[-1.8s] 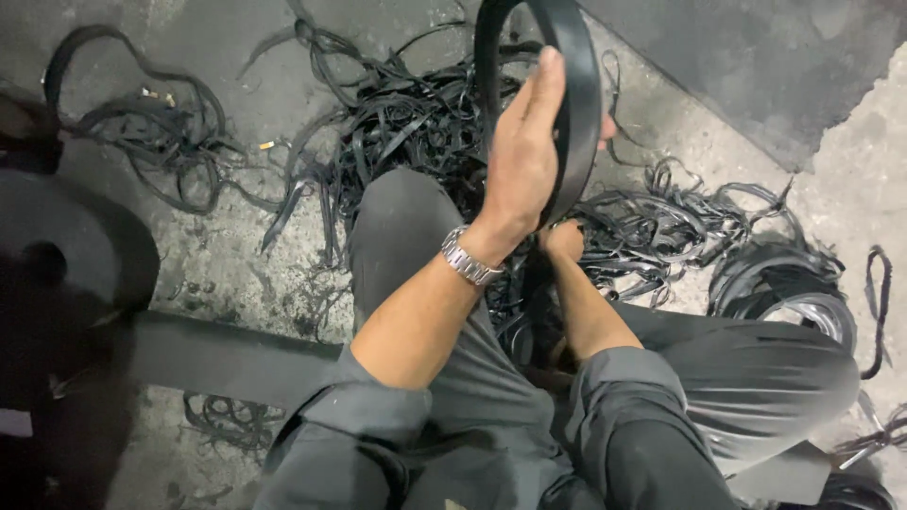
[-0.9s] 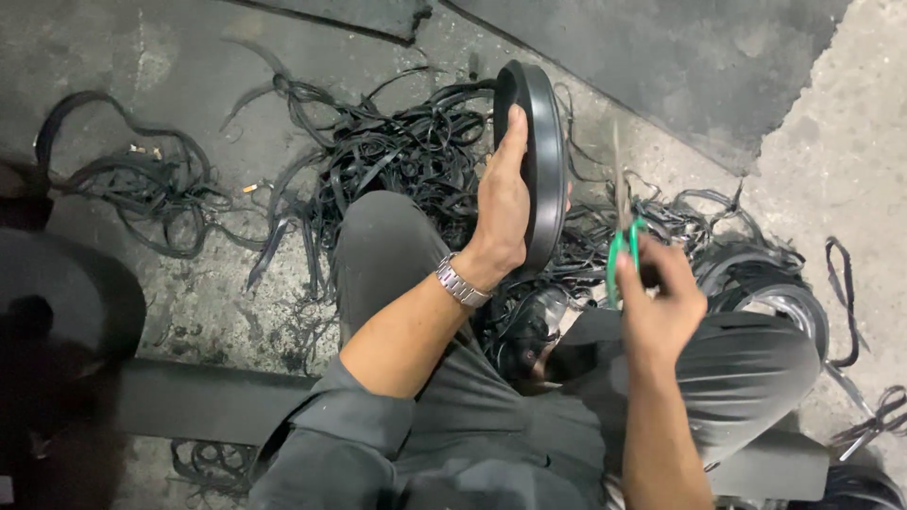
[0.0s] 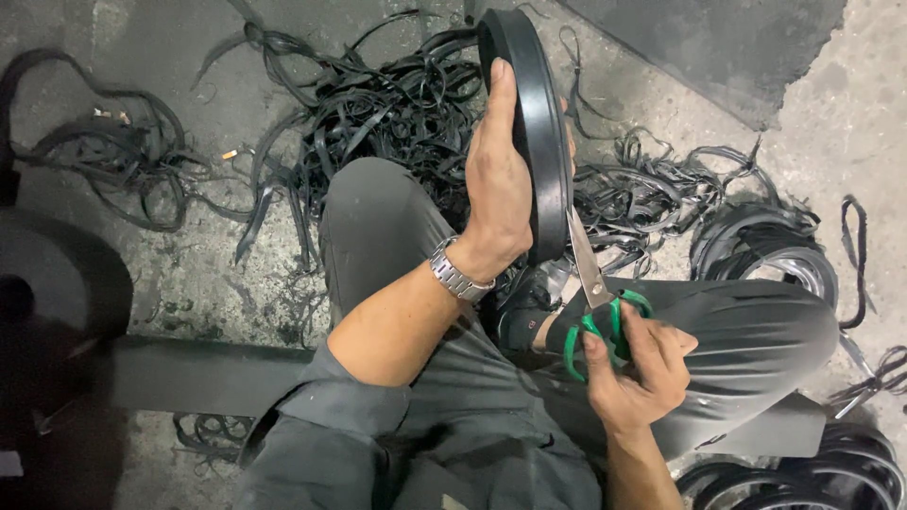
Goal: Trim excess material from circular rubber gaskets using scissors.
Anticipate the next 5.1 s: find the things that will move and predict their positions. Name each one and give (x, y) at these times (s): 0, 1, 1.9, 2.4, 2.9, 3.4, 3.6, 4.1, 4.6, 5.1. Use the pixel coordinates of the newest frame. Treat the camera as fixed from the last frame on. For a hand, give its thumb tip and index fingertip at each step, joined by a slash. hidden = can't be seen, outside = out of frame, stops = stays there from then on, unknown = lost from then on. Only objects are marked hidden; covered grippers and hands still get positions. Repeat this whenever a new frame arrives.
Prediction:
black rubber ring gasket: (539, 135) (540, 139) (543, 142) (543, 130) (567, 148) (542, 146) (542, 146) (551, 133) (562, 134) (574, 139)
green-handled scissors: (598, 295) (602, 293) (599, 290) (601, 291) (644, 264) (599, 296) (599, 294) (604, 295) (614, 287) (626, 276)
left hand: (490, 74)/(560, 111) (493, 75)/(558, 103) (497, 81)/(563, 111) (518, 131)/(512, 72) (543, 112)/(588, 114) (503, 101)/(552, 95) (506, 100)/(556, 96) (529, 144)/(530, 87) (551, 142)/(549, 94) (557, 126)/(577, 135)
right hand: (582, 329)/(624, 305) (583, 333)/(626, 301) (583, 323)/(625, 300) (582, 326)/(625, 303) (620, 311)/(660, 280) (583, 332)/(625, 307) (583, 328)/(623, 305) (584, 329)/(629, 308) (594, 329)/(643, 307) (609, 323)/(657, 296)

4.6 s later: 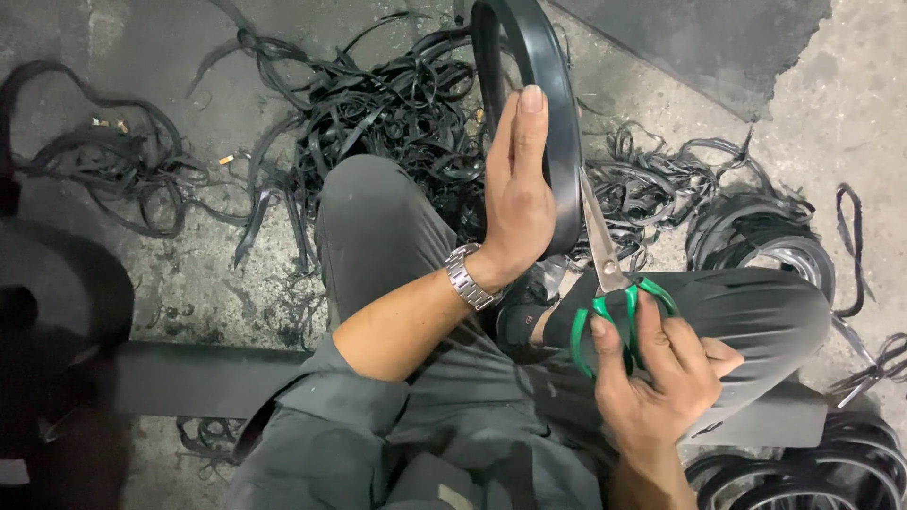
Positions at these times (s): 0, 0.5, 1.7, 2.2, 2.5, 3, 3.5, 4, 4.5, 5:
black rubber ring gasket: (556, 125) (568, 130) (585, 176) (551, 140) (546, 147) (549, 143) (545, 142) (549, 141) (552, 135) (556, 134)
green-handled scissors: (612, 279) (625, 268) (674, 253) (595, 295) (589, 296) (591, 293) (594, 288) (598, 285) (602, 281) (611, 271)
left hand: (545, 134)/(542, 84) (549, 117)/(570, 126) (560, 130)/(583, 119) (510, 81)/(566, 118) (504, 82)/(559, 115) (507, 80)/(562, 115) (507, 98)/(557, 110) (509, 94)/(562, 115) (527, 136)/(522, 81) (530, 148)/(533, 84)
right hand: (592, 321)/(641, 298) (607, 315)/(654, 287) (645, 275)/(661, 262) (588, 328)/(622, 303) (581, 326)/(617, 303) (580, 323)/(617, 302) (582, 319)/(619, 296) (586, 318)/(623, 296) (591, 317)/(627, 294) (599, 308)/(642, 283)

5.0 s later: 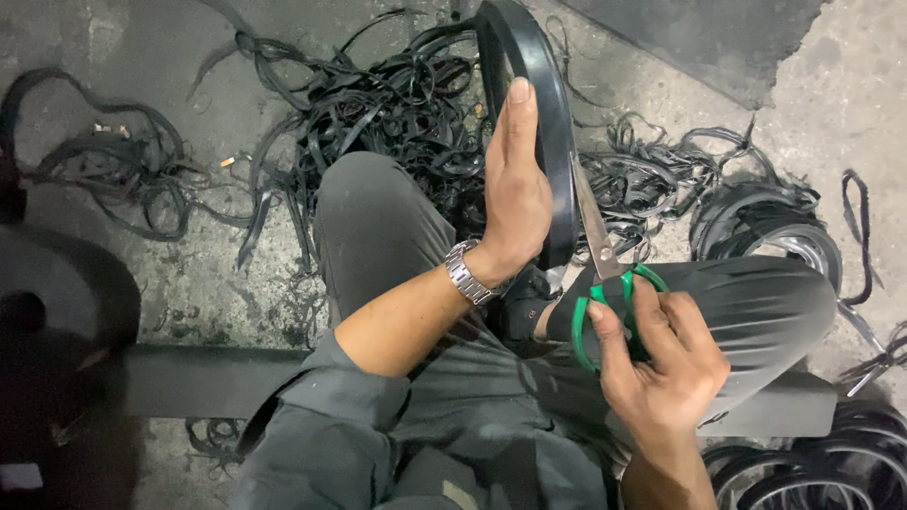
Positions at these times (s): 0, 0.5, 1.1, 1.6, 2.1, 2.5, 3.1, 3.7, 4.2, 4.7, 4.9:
black rubber ring gasket: (548, 130) (548, 136) (552, 139) (597, 142) (588, 181) (562, 144) (543, 133) (542, 133) (555, 131) (557, 129) (563, 132)
green-handled scissors: (607, 266) (608, 259) (611, 248) (645, 195) (661, 221) (611, 275) (587, 293) (585, 291) (594, 279) (606, 256) (605, 246)
left hand: (523, 146)/(522, 82) (524, 112)/(535, 84) (540, 132)/(533, 90) (596, 155)/(594, 186) (570, 134)/(605, 150) (531, 100)/(590, 124) (507, 83)/(555, 106) (509, 83)/(557, 110) (526, 94)/(567, 114) (529, 94)/(570, 124) (543, 109)/(573, 141)
right hand: (596, 304)/(638, 277) (596, 297)/(635, 269) (603, 289)/(643, 261) (643, 217)/(674, 202) (644, 253)/(672, 224) (603, 309)/(633, 282) (580, 324)/(611, 299) (576, 319)/(606, 298) (584, 311)/(616, 288) (602, 294)/(634, 264) (599, 279)/(626, 254)

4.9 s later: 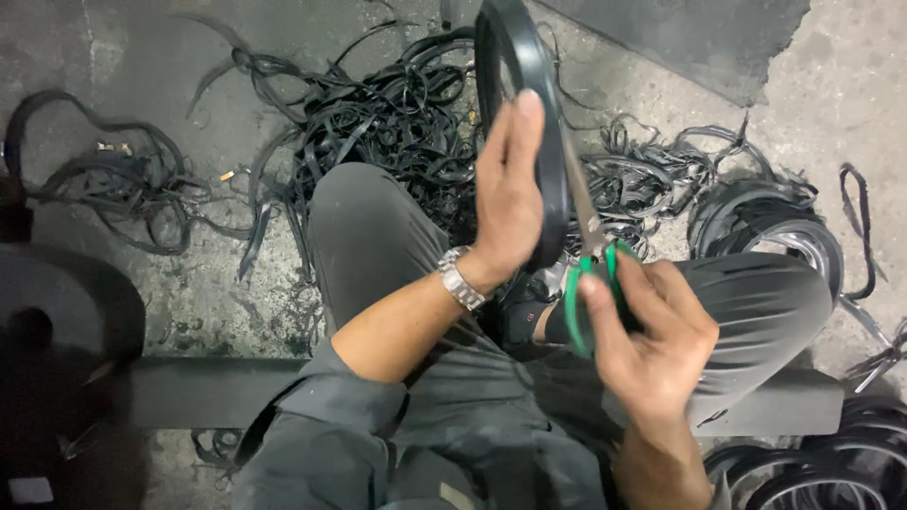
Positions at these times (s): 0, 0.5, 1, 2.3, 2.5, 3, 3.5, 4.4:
black rubber ring gasket: (547, 130) (597, 190) (544, 138) (542, 135) (544, 135) (584, 146) (581, 161) (530, 155)
green-handled scissors: (595, 244) (678, 218) (640, 282) (587, 268) (589, 266) (663, 188) (751, 228) (578, 292)
left hand: (525, 108)/(558, 139) (593, 146)/(603, 135) (521, 97)/(565, 121) (518, 104)/(558, 99) (519, 104)/(556, 92) (574, 135)/(603, 151) (554, 115)/(600, 124) (494, 86)/(550, 109)
right hand: (590, 277)/(616, 251) (673, 245)/(691, 222) (637, 314)/(658, 288) (575, 304)/(608, 280) (575, 301)/(609, 275) (650, 213)/(674, 195) (743, 258)/(750, 248) (576, 323)/(603, 299)

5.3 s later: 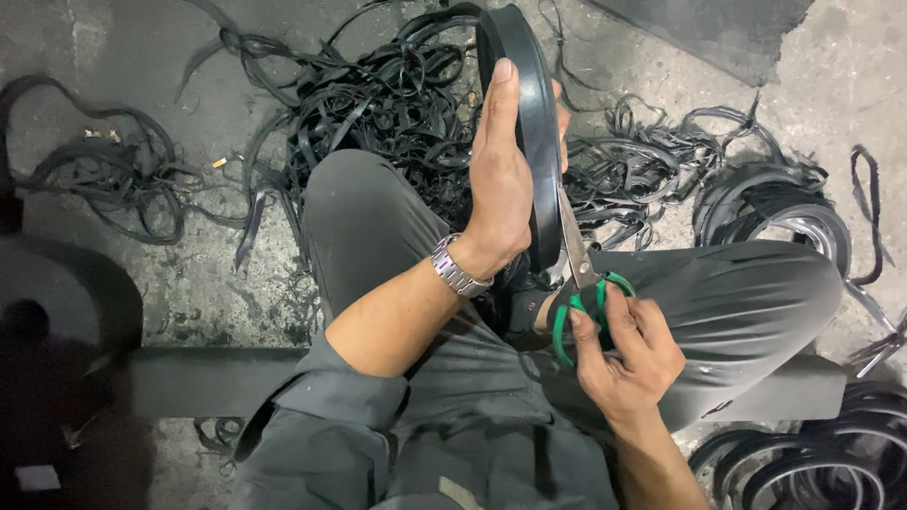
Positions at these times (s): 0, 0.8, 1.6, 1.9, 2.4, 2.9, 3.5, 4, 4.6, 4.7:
black rubber ring gasket: (534, 136) (594, 172) (526, 141) (534, 145) (539, 135) (536, 128) (573, 140) (560, 140) (523, 136) (526, 138)
green-handled scissors: (585, 279) (665, 214) (580, 292) (582, 282) (590, 271) (589, 265) (626, 229) (657, 243) (581, 280) (580, 280)
left hand: (500, 73)/(556, 89) (577, 133)/(607, 146) (491, 73)/(548, 92) (499, 77)/(552, 97) (504, 86)/(555, 93) (500, 84)/(551, 92) (557, 123)/(570, 106) (537, 106)/(549, 76) (479, 67)/(546, 95) (480, 66)/(544, 94)
right hand: (574, 309)/(609, 286) (650, 245)/(679, 227) (573, 324)/(600, 297) (571, 309)/(604, 287) (579, 304)/(613, 282) (578, 302)/(614, 278) (615, 262)/(650, 241) (654, 276)/(672, 249) (574, 311)/(605, 285) (572, 308)/(603, 285)

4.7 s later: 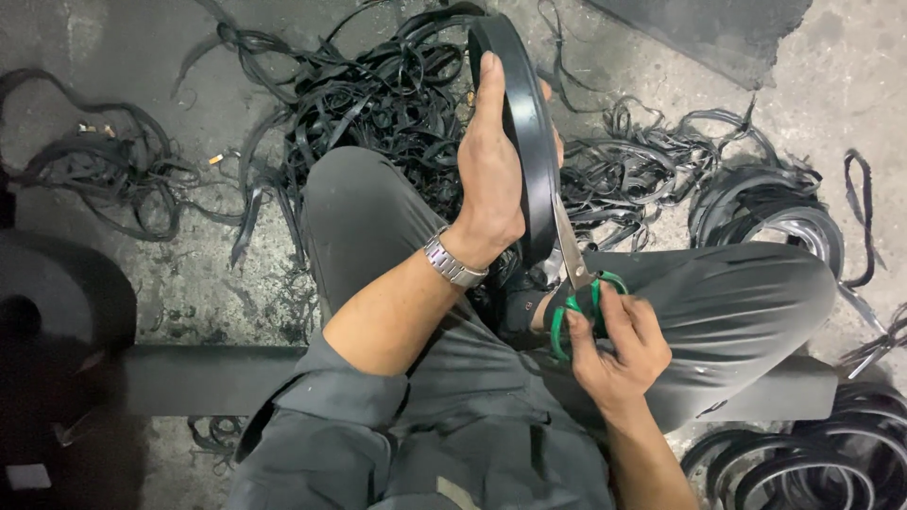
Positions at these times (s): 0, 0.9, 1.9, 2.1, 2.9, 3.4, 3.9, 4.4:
black rubber ring gasket: (529, 137) (538, 125) (520, 118) (518, 122) (521, 125) (519, 122) (545, 126) (558, 146)
green-handled scissors: (580, 280) (593, 266) (584, 279) (575, 279) (580, 276) (582, 274) (596, 255) (640, 229)
left hand: (483, 64)/(547, 93) (501, 79)/(560, 102) (476, 52)/(534, 68) (466, 62)/(531, 85) (470, 66)/(537, 80) (469, 70)/(534, 77) (517, 97)/(530, 66) (526, 97)/(566, 112)
right hand: (572, 308)/(603, 285) (580, 298)/(617, 275) (576, 310)/(607, 284) (570, 308)/(600, 283) (568, 304)/(606, 282) (570, 305)/(607, 282) (584, 287)/(620, 265) (636, 261)/(656, 233)

